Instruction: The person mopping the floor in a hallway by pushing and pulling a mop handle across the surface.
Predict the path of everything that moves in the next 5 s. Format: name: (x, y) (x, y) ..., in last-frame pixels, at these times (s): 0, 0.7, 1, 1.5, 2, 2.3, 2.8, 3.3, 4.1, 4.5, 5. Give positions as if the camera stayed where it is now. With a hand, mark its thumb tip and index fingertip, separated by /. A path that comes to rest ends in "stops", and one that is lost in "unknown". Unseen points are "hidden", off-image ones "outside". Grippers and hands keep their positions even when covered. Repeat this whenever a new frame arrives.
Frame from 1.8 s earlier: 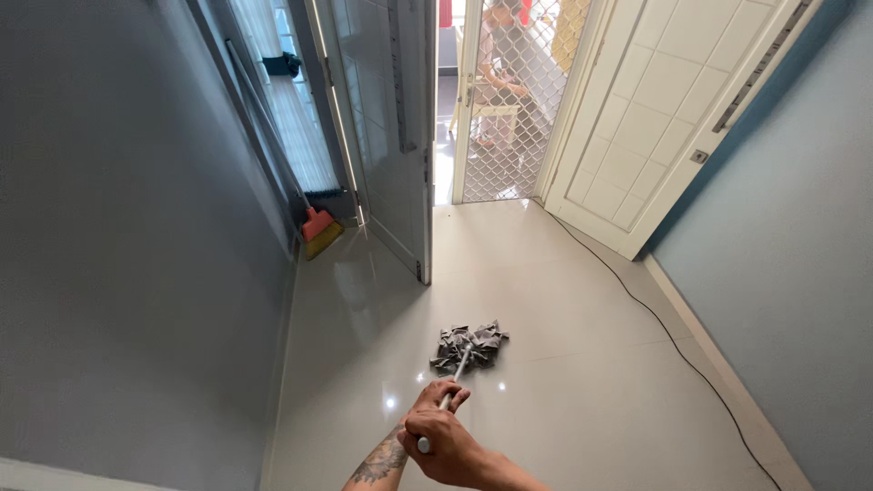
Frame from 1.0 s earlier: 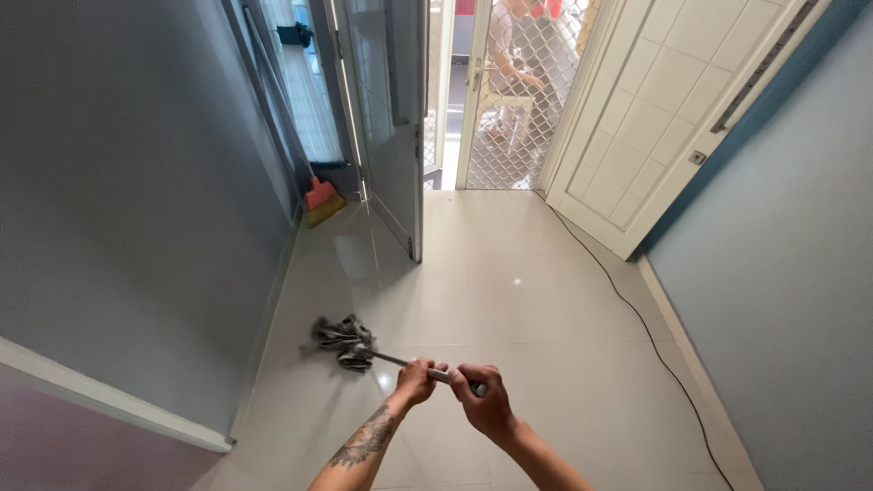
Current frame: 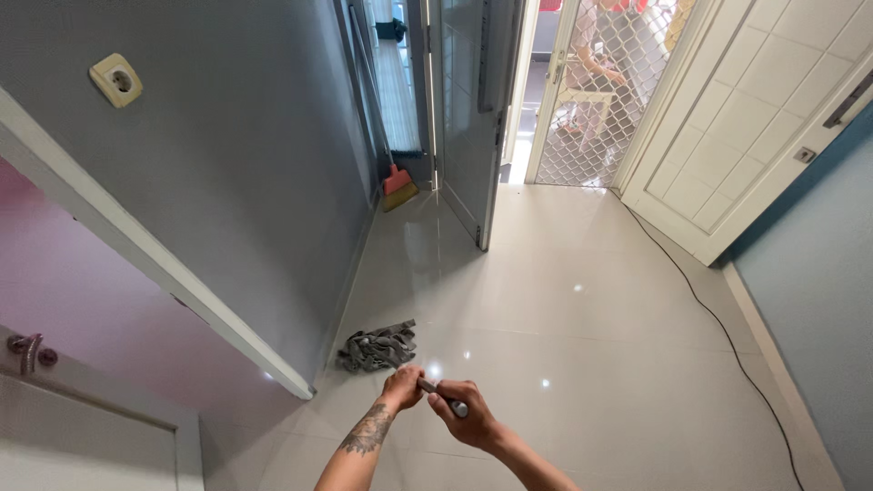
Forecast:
gray strip mop with metal handle: (382, 351) (540, 418) (558, 426) (361, 424) (451, 446) (587, 477) (536, 477) (433, 484) outside outside outside
left hand: (428, 381)/(422, 384) (580, 452)/(574, 448) (544, 454)/(539, 448) (425, 460)/(420, 452) (545, 471)/(534, 480) outside/(614, 483) outside outside outside outside outside
right hand: (430, 396)/(447, 409) (554, 480)/outside outside outside outside outside outside outside outside outside outside

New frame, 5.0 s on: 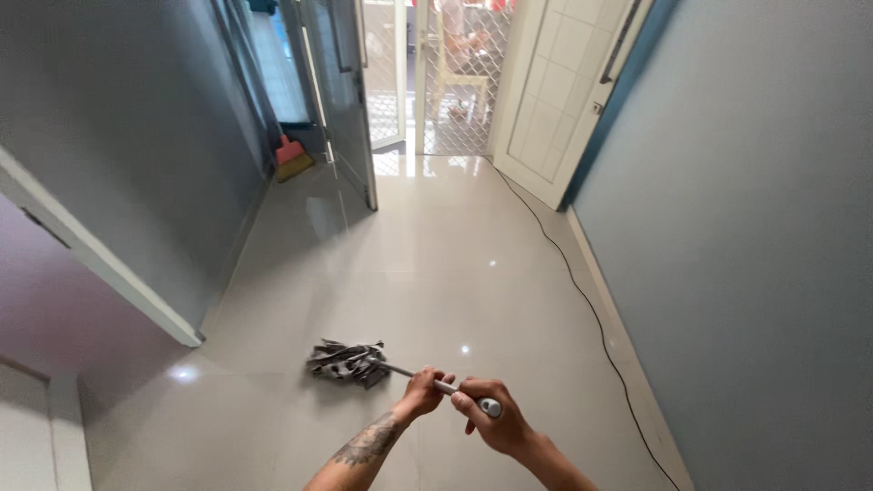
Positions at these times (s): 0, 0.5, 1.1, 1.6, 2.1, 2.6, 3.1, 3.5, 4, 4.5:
gray strip mop with metal handle: (357, 363) (492, 367) (295, 375) (398, 372) (564, 364) (463, 368) (539, 350) (659, 328) (559, 332) (578, 326)
left hand: (453, 376)/(446, 386) (491, 398)/(486, 387) (378, 406)/(367, 399) (500, 375)/(494, 386) (579, 398)/(573, 403) (515, 389)/(504, 394) (620, 361)/(608, 372) (675, 367)/(665, 362) (588, 366)/(571, 381) (636, 344)/(627, 358)
right hand: (453, 395)/(461, 414) (436, 427)/(450, 435) (395, 406)/(399, 417) (529, 380)/(540, 400) (592, 389)/(595, 410) (580, 375)/(581, 404) (717, 345)/(715, 374) (726, 363)/(739, 386) (668, 362)/(672, 385) (738, 334)/(739, 362)

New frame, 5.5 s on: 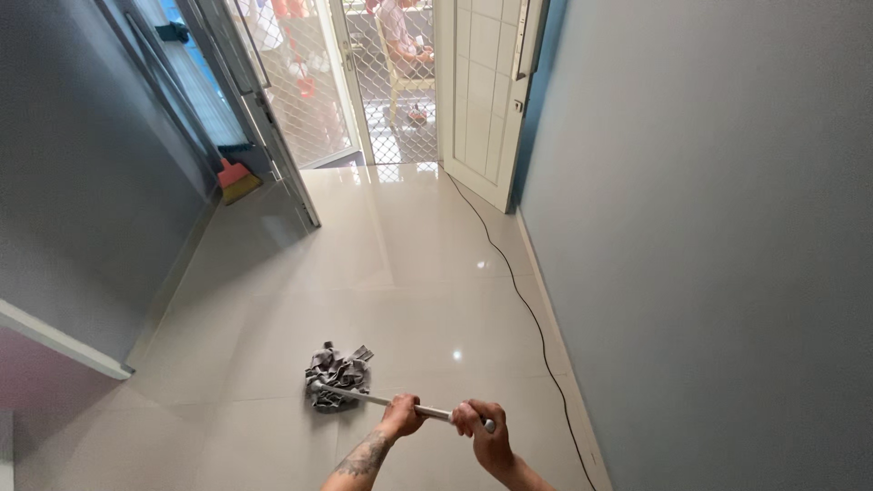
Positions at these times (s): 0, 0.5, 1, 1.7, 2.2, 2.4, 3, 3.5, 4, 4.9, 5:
gray strip mop with metal handle: (340, 382) (439, 355) (472, 365) (352, 397) (535, 412) (527, 421) (348, 434) (449, 438) (465, 452) (448, 474) (472, 480)
left hand: (433, 409)/(422, 410) (518, 386)/(510, 388) (493, 406)/(489, 406) (466, 402)/(456, 419) (554, 457)/(544, 460) (529, 460)/(520, 463) (439, 440)/(429, 445) (548, 469)/(539, 471) outside/(471, 485) outside outside
right hand: (467, 399)/(471, 427) (507, 396)/(522, 425) (459, 438)/(479, 455) (481, 421)/(483, 451) outside outside (454, 484)/outside outside outside outside outside

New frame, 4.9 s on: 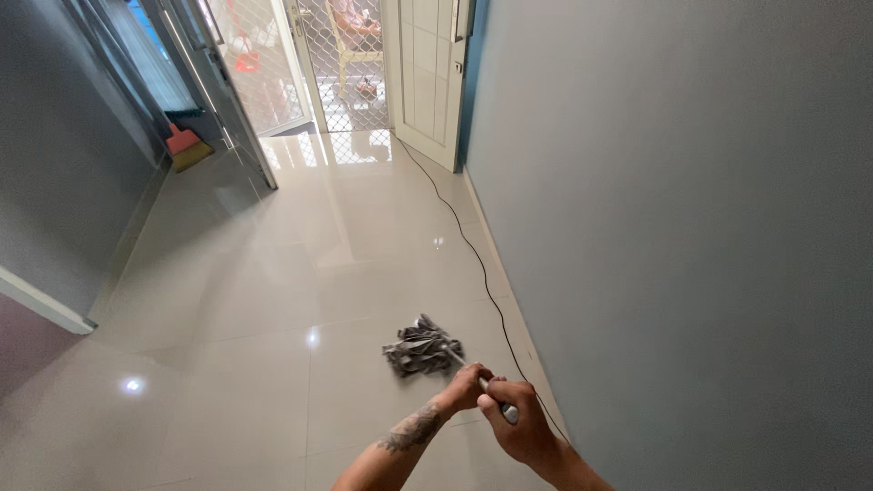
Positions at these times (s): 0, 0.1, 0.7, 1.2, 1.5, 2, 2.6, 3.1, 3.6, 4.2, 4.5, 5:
gray strip mop with metal handle: (428, 351) (448, 351) (345, 401) (339, 390) (451, 388) (445, 405) (342, 421) (498, 416) (340, 435) (295, 474) (441, 442) outside
left hand: (500, 381)/(492, 383) (508, 384)/(501, 383) (413, 432)/(402, 432) (450, 414)/(440, 431) (531, 436)/(520, 438) (471, 444)/(463, 438) (449, 429)/(443, 438) (529, 460)/(518, 461) (425, 456)/(417, 465) (433, 469)/(428, 482) (492, 484)/(491, 479) outside
right hand: (482, 398)/(497, 412) (478, 406)/(495, 417) (422, 456)/(432, 474) (457, 454)/(468, 475) (516, 473)/(527, 490) outside (473, 466)/outside outside outside outside outside outside

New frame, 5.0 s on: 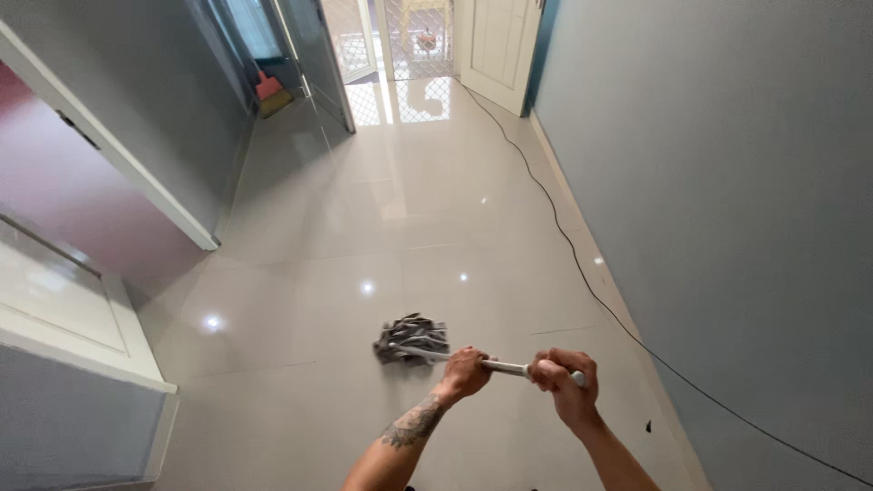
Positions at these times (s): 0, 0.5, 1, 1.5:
gray strip mop with metal handle: (413, 344) (326, 367) (427, 362) (300, 358)
left hand: (495, 358)/(488, 371) (452, 381)/(449, 387) (525, 379)/(515, 387) (393, 359)/(390, 365)
right hand: (542, 362)/(551, 381) (500, 388)/(497, 410) (551, 394)/(562, 420) (404, 363)/(416, 378)

